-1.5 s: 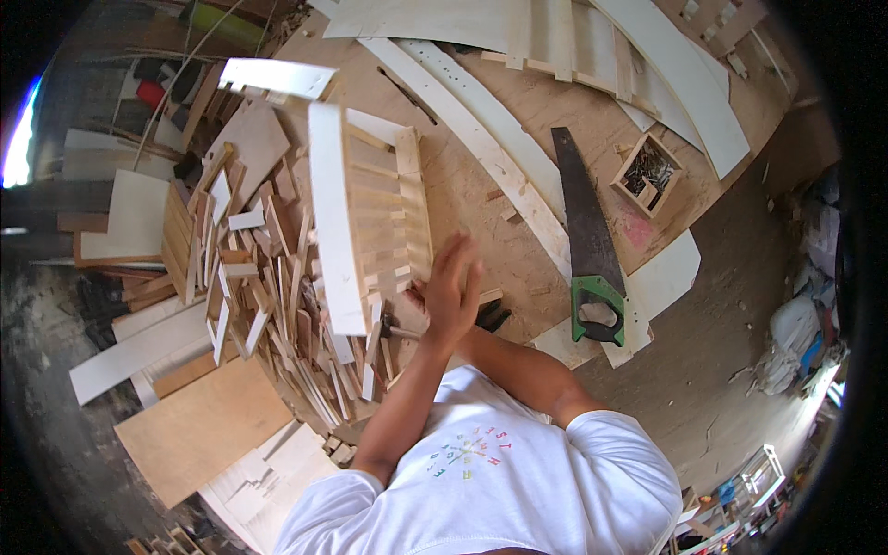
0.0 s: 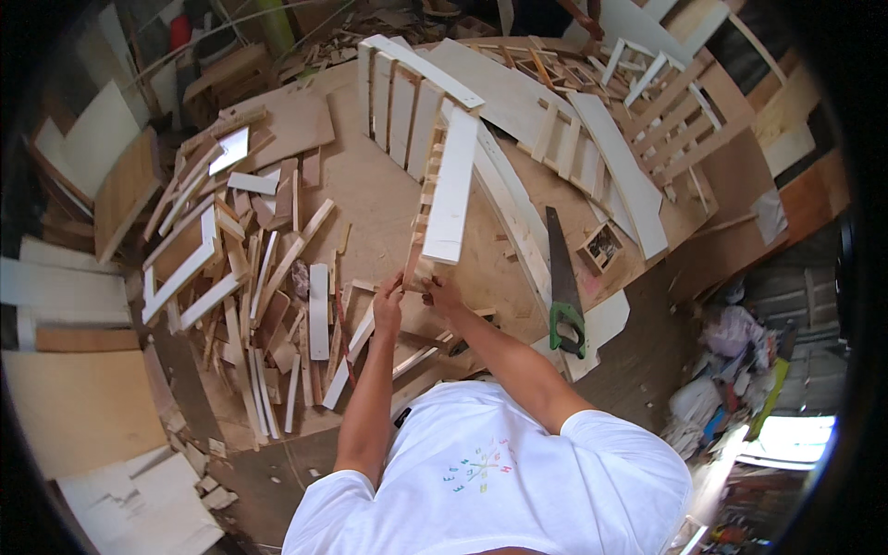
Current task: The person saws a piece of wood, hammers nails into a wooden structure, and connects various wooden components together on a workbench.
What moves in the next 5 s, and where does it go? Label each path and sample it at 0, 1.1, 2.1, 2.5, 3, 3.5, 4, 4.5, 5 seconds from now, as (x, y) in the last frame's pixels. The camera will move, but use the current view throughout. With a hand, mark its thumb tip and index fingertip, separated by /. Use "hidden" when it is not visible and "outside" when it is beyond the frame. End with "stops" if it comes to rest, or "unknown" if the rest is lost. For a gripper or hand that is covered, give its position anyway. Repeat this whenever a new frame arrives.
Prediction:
L-shaped slatted wooden frame with white sides: (438, 160) (441, 166) (462, 182) (448, 175) (428, 174) stops
left hand: (395, 290)/(397, 275) (433, 239)/(444, 239) (412, 259)/(418, 255) (401, 284)/(407, 279) (384, 365)/(386, 356) (427, 403)/(429, 394) (467, 443)/(470, 435) (487, 444)/(485, 435) (460, 475)/(458, 466)
right hand: (420, 278)/(419, 282) (459, 295)/(456, 289) (470, 316)/(469, 309) (453, 297)/(459, 295) (443, 331)/(445, 323) (465, 378)/(466, 367) (496, 430)/(493, 420) (533, 421)/(528, 412) (512, 439)/(506, 431)

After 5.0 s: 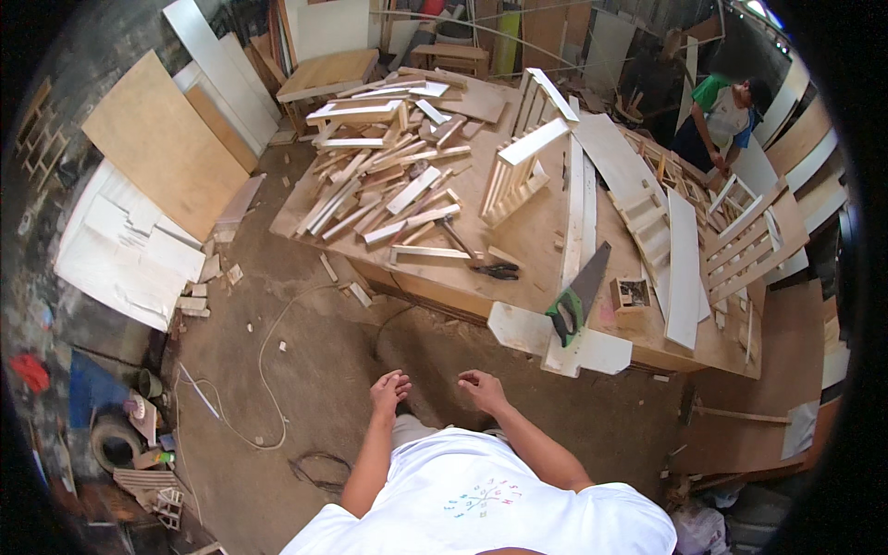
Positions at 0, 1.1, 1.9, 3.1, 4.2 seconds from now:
short white-faced plank: (413, 190) (421, 188) (394, 216) (470, 264) (415, 196)
left hand: (396, 375)/(400, 371) (349, 246)/(355, 248) (376, 237)/(385, 238) (442, 288)/(445, 277) (369, 193)/(372, 184)
right hand: (461, 382)/(462, 376) (400, 207)/(427, 196) (391, 227)/(398, 232) (496, 265)/(493, 258) (419, 214)/(433, 207)

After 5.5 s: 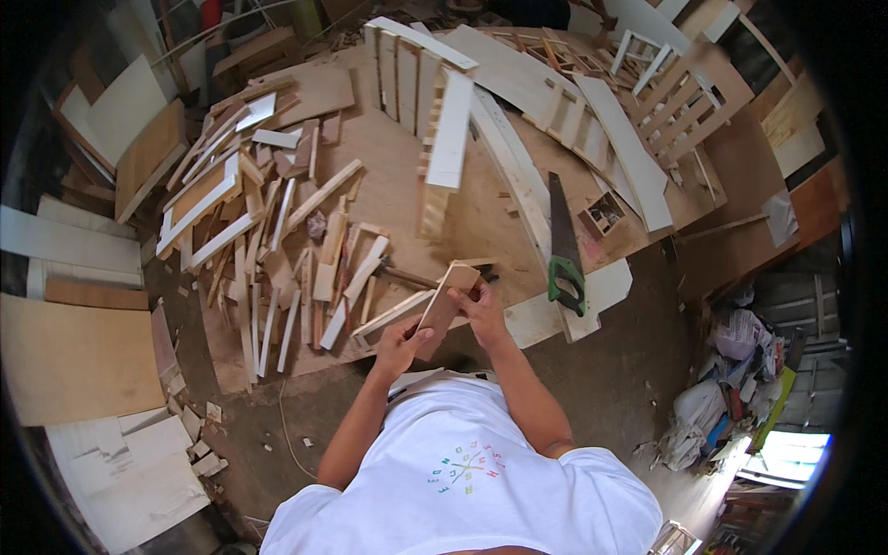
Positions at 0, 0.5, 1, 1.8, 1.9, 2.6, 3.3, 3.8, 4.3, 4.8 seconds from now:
L-shaped slatted wooden frame with white sides: (440, 118) (440, 118) (440, 118) (458, 168) (460, 172) (467, 172) (473, 160) stops
brown plywood strip: (444, 309) (503, 243) (438, 187) (449, 242) (448, 246) (426, 247) stops
left hand: (432, 332)/(434, 321) (447, 275)/(441, 274) (430, 226)/(442, 228) (418, 262)/(420, 261) (416, 265)/(419, 264) (435, 249)/(425, 253) (431, 240)/(429, 237) (433, 245)/(424, 248) (428, 248)/(423, 256) (434, 244)/(436, 244)
right hand: (452, 290)/(454, 280) (515, 223)/(522, 214) (440, 164)/(451, 154) (451, 219)/(470, 205) (452, 221)/(475, 207) (453, 214)/(477, 206) (457, 232)/(444, 203) (452, 234)/(437, 207) (452, 240)/(437, 213) (453, 231)/(435, 204)

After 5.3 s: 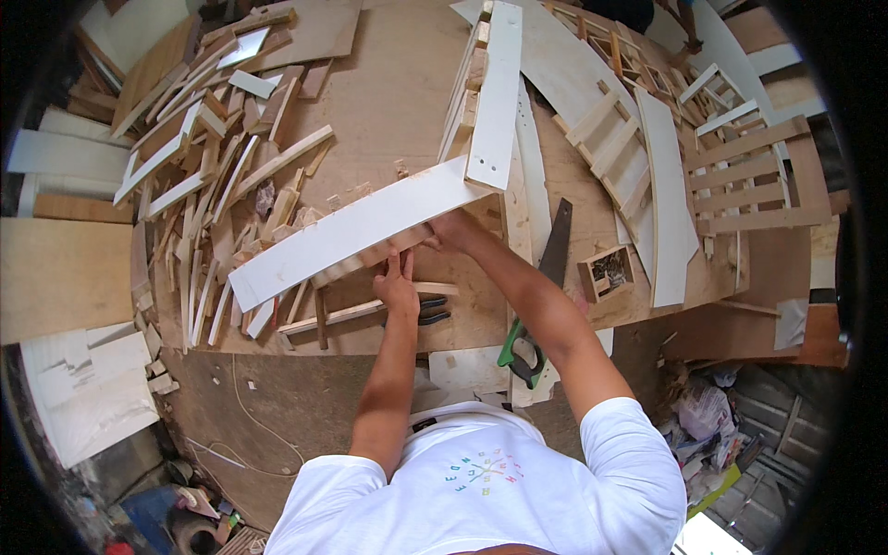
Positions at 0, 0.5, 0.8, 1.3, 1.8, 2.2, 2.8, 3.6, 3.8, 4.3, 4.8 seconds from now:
brown plywood strip: (377, 253) (371, 251) (370, 247) (380, 243) (380, 243) (399, 233) (399, 282) (414, 331) (427, 311) stops
black pliers: (433, 309) (433, 309) (433, 309) (433, 309) (433, 309) (433, 309) (433, 309) (462, 259) stops
small pale wood stick: (436, 289) (436, 289) (436, 289) (436, 289) (436, 289) (436, 289) (436, 289) (446, 236) stops
left hand: (391, 250)/(390, 248) (390, 248)/(397, 246) (389, 245)/(396, 246) (392, 260)/(395, 258) (388, 344)/(383, 330) (387, 270)/(377, 249) (385, 323)/(368, 298) (386, 362)/(379, 336) (393, 336)/(388, 308) (504, 332)/(515, 313) (598, 280)/(602, 268)
right hand: (418, 230)/(412, 207) (413, 223)/(405, 208) (413, 229)/(407, 213) (428, 267)/(436, 232) (447, 331)/(448, 304) (446, 343)/(452, 317) (447, 348)/(457, 326) (475, 276)/(487, 264) (495, 315)/(506, 302) (575, 330)/(581, 322) (611, 271)/(611, 266)

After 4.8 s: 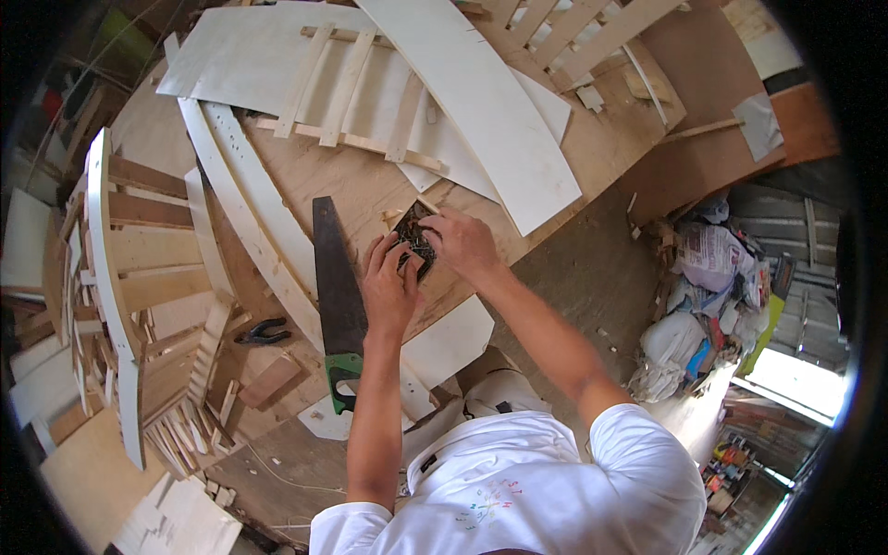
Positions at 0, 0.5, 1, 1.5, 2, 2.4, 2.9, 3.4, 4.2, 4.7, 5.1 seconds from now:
hammer with wooden handle: (217, 424) (217, 424) (217, 424) (217, 424) (217, 424) (217, 424) (214, 415) (198, 444) (302, 418) (270, 408) (266, 403)
small metal nail: hidden hidden hidden (442, 232) (393, 321) (329, 405) (252, 471) (250, 467) (285, 369) stops
left hand: (409, 260)/(405, 244) (415, 264)/(404, 246) (415, 268)/(402, 253) (407, 265)/(399, 250) (383, 334)/(385, 318) (331, 416)/(327, 406) (254, 473)/(251, 468) (251, 470)/(251, 466) (286, 368)/(279, 366) stops
right hand: (429, 234)/(429, 224) (437, 244)/(439, 233) (418, 246)/(421, 239) (436, 232)/(442, 233) (399, 321)/(407, 314) (332, 406)/(339, 395) (233, 420)/(231, 395) (217, 441)/(227, 438) (324, 429)/(329, 410) (307, 415)/(295, 389) (305, 410)/(294, 385)

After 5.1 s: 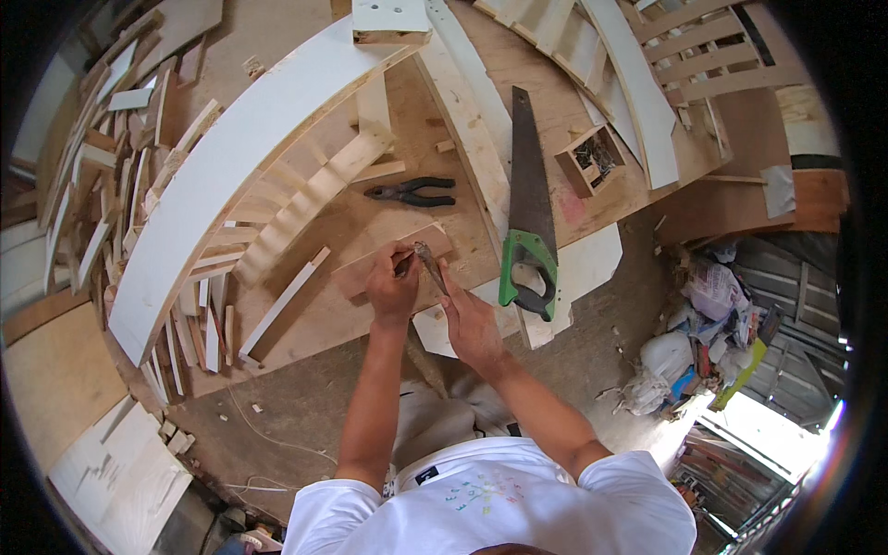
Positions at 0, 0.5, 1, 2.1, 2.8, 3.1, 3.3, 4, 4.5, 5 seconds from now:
brown plywood strip: (393, 259) (393, 259) (393, 259) (426, 244) (401, 240) stops
hammer with wooden handle: (433, 269) (438, 266) (436, 268) (531, 290) (626, 236) (641, 188) (635, 176) (621, 156) (624, 167) (608, 189)
small metal nail: hidden hidden hidden hidden hidden hidden hidden (577, 149) (582, 151) (480, 197)
left hand: (415, 253)/(404, 247) (406, 251)/(390, 229) (394, 256)/(381, 219) (427, 267)/(420, 229) (538, 232)/(544, 216) (579, 163)/(585, 152) (571, 158)/(579, 149) (564, 160)/(578, 146) (578, 151)/(584, 142) (481, 207)/(473, 202)
right hand: (448, 303)/(454, 262) (451, 300)/(454, 261) (446, 297)/(447, 261) (508, 319)/(528, 282) (600, 259)/(595, 243) (621, 209)/(616, 201) (619, 200)/(612, 198) (610, 181)/(600, 179) (611, 193)/(602, 190) (594, 221)/(583, 210)

